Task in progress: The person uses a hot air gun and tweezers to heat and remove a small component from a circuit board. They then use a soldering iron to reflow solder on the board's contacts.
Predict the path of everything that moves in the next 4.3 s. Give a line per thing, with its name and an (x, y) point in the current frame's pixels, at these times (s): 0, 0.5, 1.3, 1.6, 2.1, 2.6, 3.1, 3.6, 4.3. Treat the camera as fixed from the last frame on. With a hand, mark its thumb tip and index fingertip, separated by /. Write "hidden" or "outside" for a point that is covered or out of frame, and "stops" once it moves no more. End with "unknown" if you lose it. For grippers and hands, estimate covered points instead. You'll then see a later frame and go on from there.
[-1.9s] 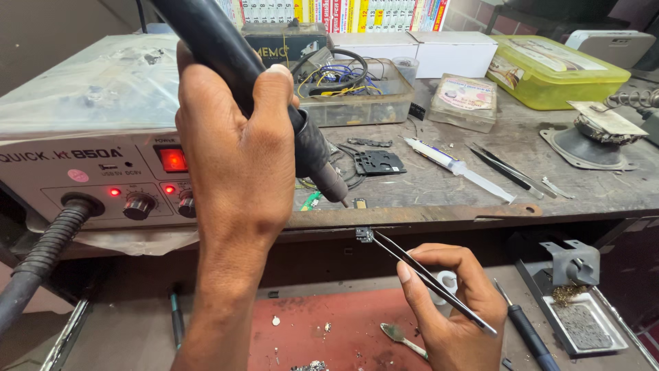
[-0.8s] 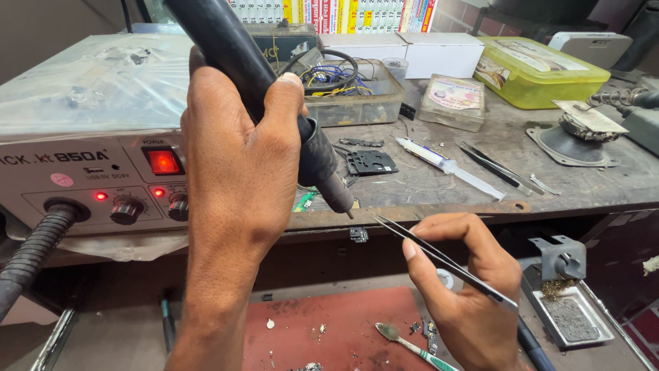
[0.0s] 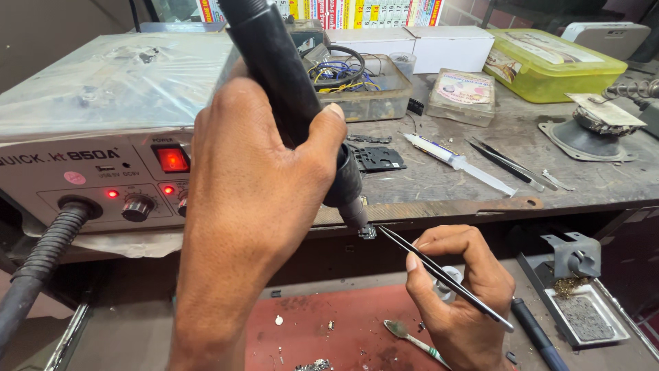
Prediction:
black and silver tweezers: (446, 278) (439, 278) (429, 294) (434, 288) (430, 283) stops
right hand: (413, 257)/(425, 255) (405, 260)/(418, 255) (405, 271)/(415, 267) (404, 272)/(408, 261) (400, 269)/(403, 257) stops

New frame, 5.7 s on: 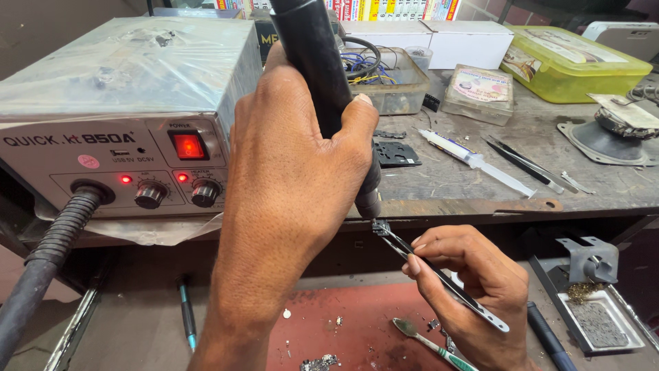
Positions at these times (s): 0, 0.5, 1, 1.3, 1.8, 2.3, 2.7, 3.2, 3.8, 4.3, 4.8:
black hot air gun: (327, 99) (329, 100) (330, 100) (329, 101) (337, 102) (346, 105) (355, 108) (359, 109) (355, 108) stops
left hand: (355, 97)/(334, 95) (358, 97)/(342, 100) (358, 96)/(337, 94) (359, 94)/(337, 92) (365, 102)/(340, 105) (373, 103)/(345, 99) (381, 112)/(353, 102) (382, 115)/(357, 105) (377, 114)/(350, 106) (373, 113)/(346, 103) (377, 109)/(347, 97)

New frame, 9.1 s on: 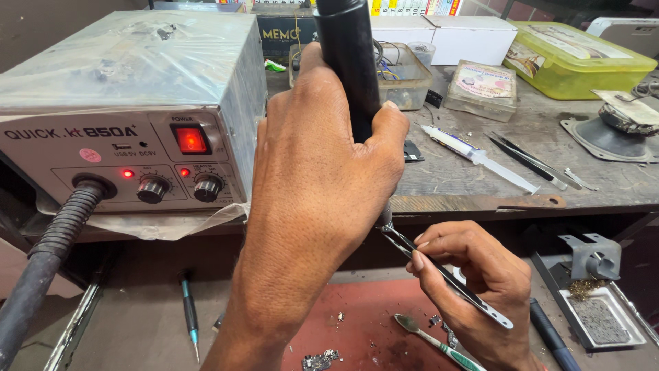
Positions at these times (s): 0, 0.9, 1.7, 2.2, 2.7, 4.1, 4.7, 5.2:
black hot air gun: (362, 103) (367, 103) (358, 99) (359, 99) (337, 90) (361, 96) (362, 96) (368, 99)
left hand: (385, 110)/(361, 102) (388, 107)/(366, 100) (380, 101)/(352, 94) (380, 100)/(352, 95) (360, 88)/(341, 86) (382, 97)/(354, 88) stops

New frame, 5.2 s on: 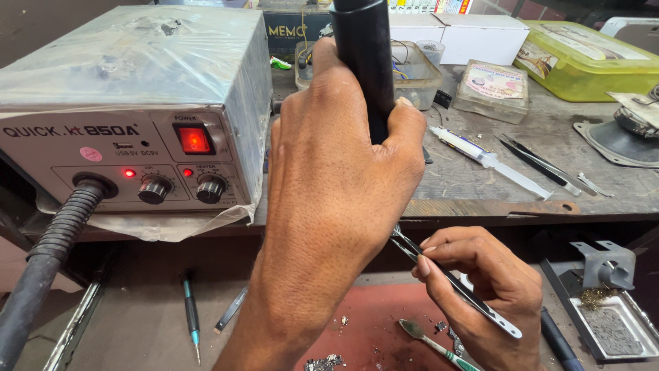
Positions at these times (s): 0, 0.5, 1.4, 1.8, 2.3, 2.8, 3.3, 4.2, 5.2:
black hot air gun: (379, 101) (380, 100) (366, 96) (366, 94) (360, 94) (370, 95) (358, 93) (343, 90) (342, 95)
left hand: (396, 101)/(369, 87) (398, 102)/(370, 87) (386, 96)/(357, 86) (388, 93)/(356, 81) (384, 93)/(354, 86) (392, 94)/(363, 83) (379, 90)/(352, 85) (368, 91)/(346, 91) (368, 87)/(322, 114)

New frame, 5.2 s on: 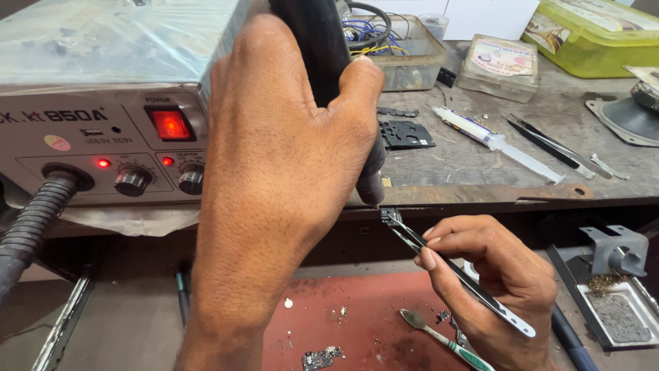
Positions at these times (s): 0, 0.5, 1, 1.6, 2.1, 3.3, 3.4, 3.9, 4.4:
black hot air gun: (327, 70) (323, 73) (321, 73) (313, 69) (309, 71) (312, 71) (312, 71) stops
black and silver tweezers: (462, 278) (461, 275) (460, 278) (483, 270) (488, 244) (480, 240) stops
left hand: (357, 60)/(306, 93) (357, 59)/(308, 77) (355, 61)/(315, 75) (345, 55)/(301, 52) (344, 55)/(308, 63) (347, 46)/(307, 101) (348, 50)/(312, 101) (350, 56)/(318, 87) (351, 53)/(324, 87)
right hand: (428, 255)/(430, 246) (427, 256)/(429, 245) (425, 256)/(429, 248) (444, 253)/(452, 241) (462, 251)/(464, 223) (455, 242)/(449, 221) stops

